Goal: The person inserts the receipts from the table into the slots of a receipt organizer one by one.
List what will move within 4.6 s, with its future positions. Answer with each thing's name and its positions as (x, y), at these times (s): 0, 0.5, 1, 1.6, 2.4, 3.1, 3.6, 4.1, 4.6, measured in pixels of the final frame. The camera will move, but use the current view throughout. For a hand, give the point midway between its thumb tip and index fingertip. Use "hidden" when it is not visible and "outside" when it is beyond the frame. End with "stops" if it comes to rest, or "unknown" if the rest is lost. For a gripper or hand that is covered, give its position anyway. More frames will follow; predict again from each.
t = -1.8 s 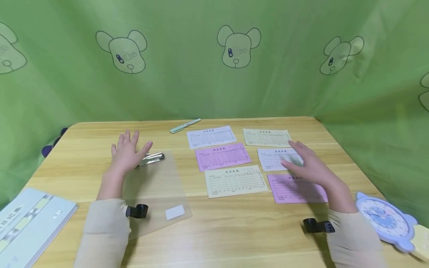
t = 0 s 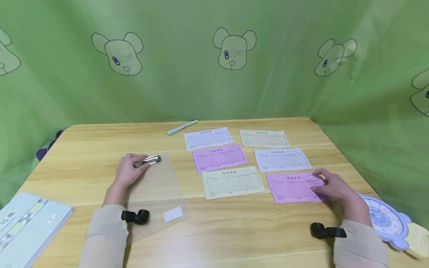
pink receipt: (298, 188) (304, 186) (313, 178) (273, 155) (198, 163) (173, 178) (154, 180) stops
right hand: (320, 182) (329, 183) (340, 175) (301, 153) (231, 153) (204, 165) (187, 168) (182, 170) (182, 169)

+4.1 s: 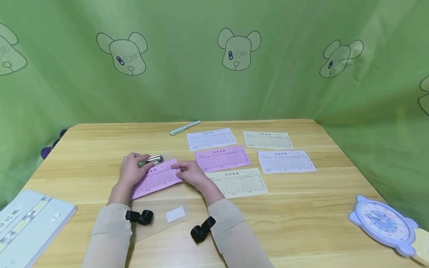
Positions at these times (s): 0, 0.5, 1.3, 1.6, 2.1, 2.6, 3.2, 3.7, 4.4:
pink receipt: (154, 179) (154, 179) (150, 173) stops
right hand: (185, 171) (185, 170) (182, 166) (180, 165) (180, 165) (180, 164) (188, 166) (221, 159) (266, 167)

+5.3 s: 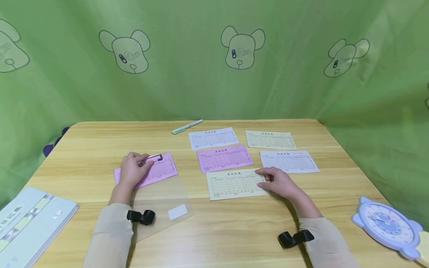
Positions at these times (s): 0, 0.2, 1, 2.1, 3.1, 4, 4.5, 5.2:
pale yellow receipt: (237, 184) (237, 184) (236, 187) (233, 188) (200, 174) (162, 183) (155, 180) (150, 178)
right hand: (267, 177) (267, 177) (265, 176) (265, 178) (236, 166) (197, 171) (187, 173) (183, 171)

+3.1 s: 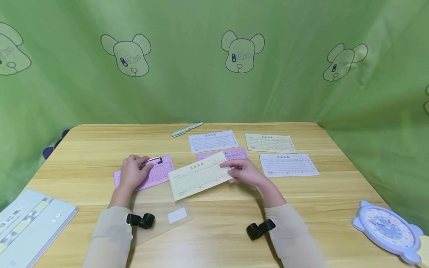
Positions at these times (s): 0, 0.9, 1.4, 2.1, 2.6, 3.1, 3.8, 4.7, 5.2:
pale yellow receipt: (200, 176) (162, 185) (155, 183) (150, 180) (150, 178) (150, 175) stops
right hand: (235, 169) (197, 174) (187, 175) (183, 174) (182, 172) (181, 169) (180, 166) (190, 171) (224, 164)

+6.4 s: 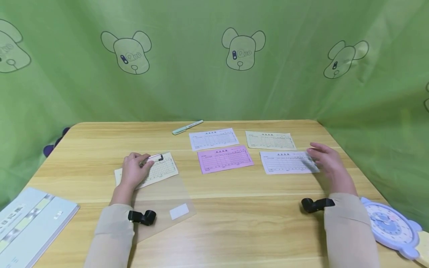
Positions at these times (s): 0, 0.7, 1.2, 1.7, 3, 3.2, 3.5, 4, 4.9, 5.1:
white receipt: (288, 162) (288, 162) (288, 162) (289, 162) (274, 157) (272, 156) (247, 153) (211, 161) (176, 177) (172, 180)
right hand: (317, 146) (311, 154) stops

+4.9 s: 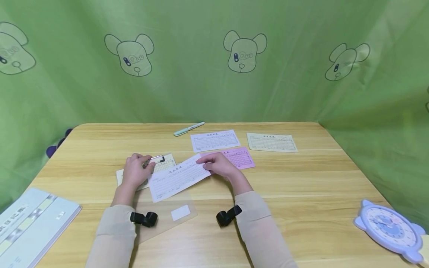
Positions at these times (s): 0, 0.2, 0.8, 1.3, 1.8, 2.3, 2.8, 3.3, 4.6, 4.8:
white receipt: (178, 179) (174, 181) (163, 184) (157, 181) (156, 179) (156, 177) (153, 171) stops
right hand: (211, 164) (207, 166) (194, 171) (187, 171) (187, 170) (185, 168) (184, 164) (184, 162) (191, 169) (201, 164)

